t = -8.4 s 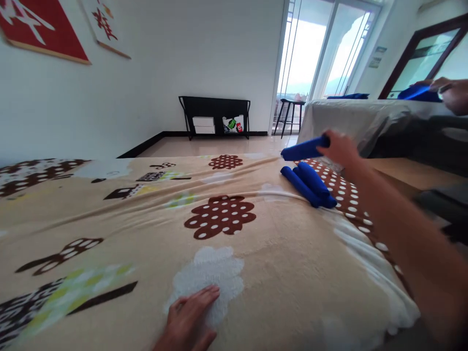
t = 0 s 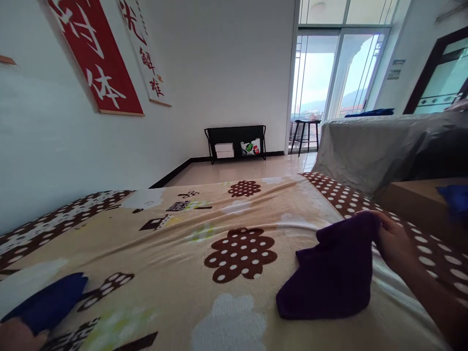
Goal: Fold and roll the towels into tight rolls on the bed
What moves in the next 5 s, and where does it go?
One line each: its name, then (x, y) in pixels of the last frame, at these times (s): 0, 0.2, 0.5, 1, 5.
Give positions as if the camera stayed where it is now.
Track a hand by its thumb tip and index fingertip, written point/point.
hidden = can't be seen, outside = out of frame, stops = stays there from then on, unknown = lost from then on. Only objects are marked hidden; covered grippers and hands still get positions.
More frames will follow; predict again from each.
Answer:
purple towel: (333, 273) (328, 277) (319, 285) (308, 295) (269, 297)
right hand: (362, 222)/(358, 216) (338, 223)/(330, 217) (302, 199)/(298, 198) (294, 204)/(285, 206) (365, 207)/(366, 206)

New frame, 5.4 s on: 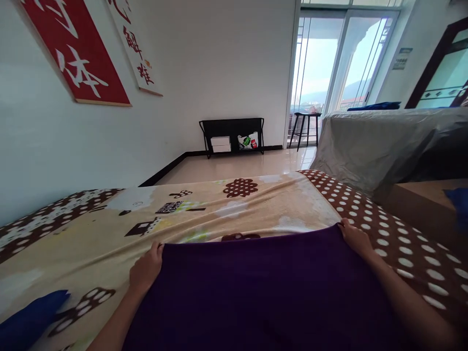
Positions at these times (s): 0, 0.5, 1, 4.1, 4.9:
purple towel: (256, 295) (258, 292) (261, 320) stops
left hand: (164, 246)/(162, 248) (162, 246)/(161, 248) (247, 251)/(249, 235) (221, 290)/(222, 269) (179, 260)/(174, 249)
right hand: (340, 226)/(342, 226) (337, 223)/(338, 224) (274, 247)/(270, 233) (331, 302)/(321, 272) (331, 239)/(330, 229)

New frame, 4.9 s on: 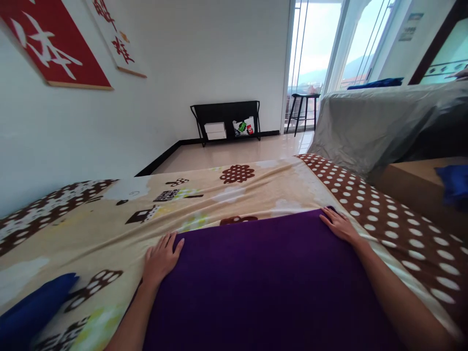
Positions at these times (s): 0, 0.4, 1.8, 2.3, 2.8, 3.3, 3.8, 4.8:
purple towel: (260, 285) (260, 285) (260, 285) (263, 287) (272, 290) (219, 223) (231, 191) (256, 296)
left hand: (180, 242)/(174, 232) (260, 271)/(260, 250) (253, 225)/(253, 226) (257, 220)/(255, 215) (194, 159)/(184, 163) (34, 124)/outside (118, 121)/(105, 131) unknown
right hand: (323, 216)/(323, 208) (273, 271)/(268, 251) unknown

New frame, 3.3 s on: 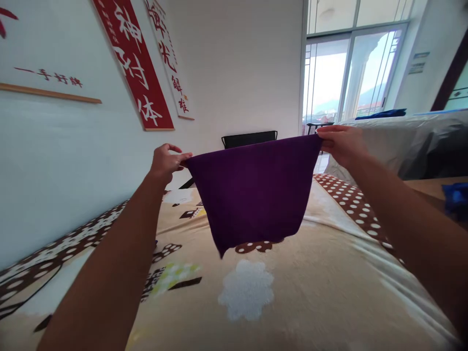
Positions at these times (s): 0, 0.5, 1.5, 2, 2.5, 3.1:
purple towel: (254, 193) (257, 188) (272, 284) (270, 275) stops
left hand: (192, 153)/(179, 152) (209, 151)/(200, 155) unknown
right hand: (319, 134)/(319, 131) (304, 145)/(305, 143) (364, 333)/(360, 322) (270, 249)/(267, 236) (290, 232)/(290, 222) (291, 229)/(292, 220)

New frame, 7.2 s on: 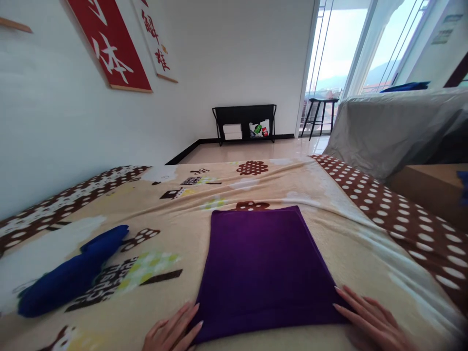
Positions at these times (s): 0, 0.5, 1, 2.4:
purple towel: (263, 268) (263, 264) (263, 265) (262, 256)
right hand: (350, 334)/(335, 307) (349, 320)/(337, 304) (349, 314)/(339, 302) (316, 292)/(305, 267)

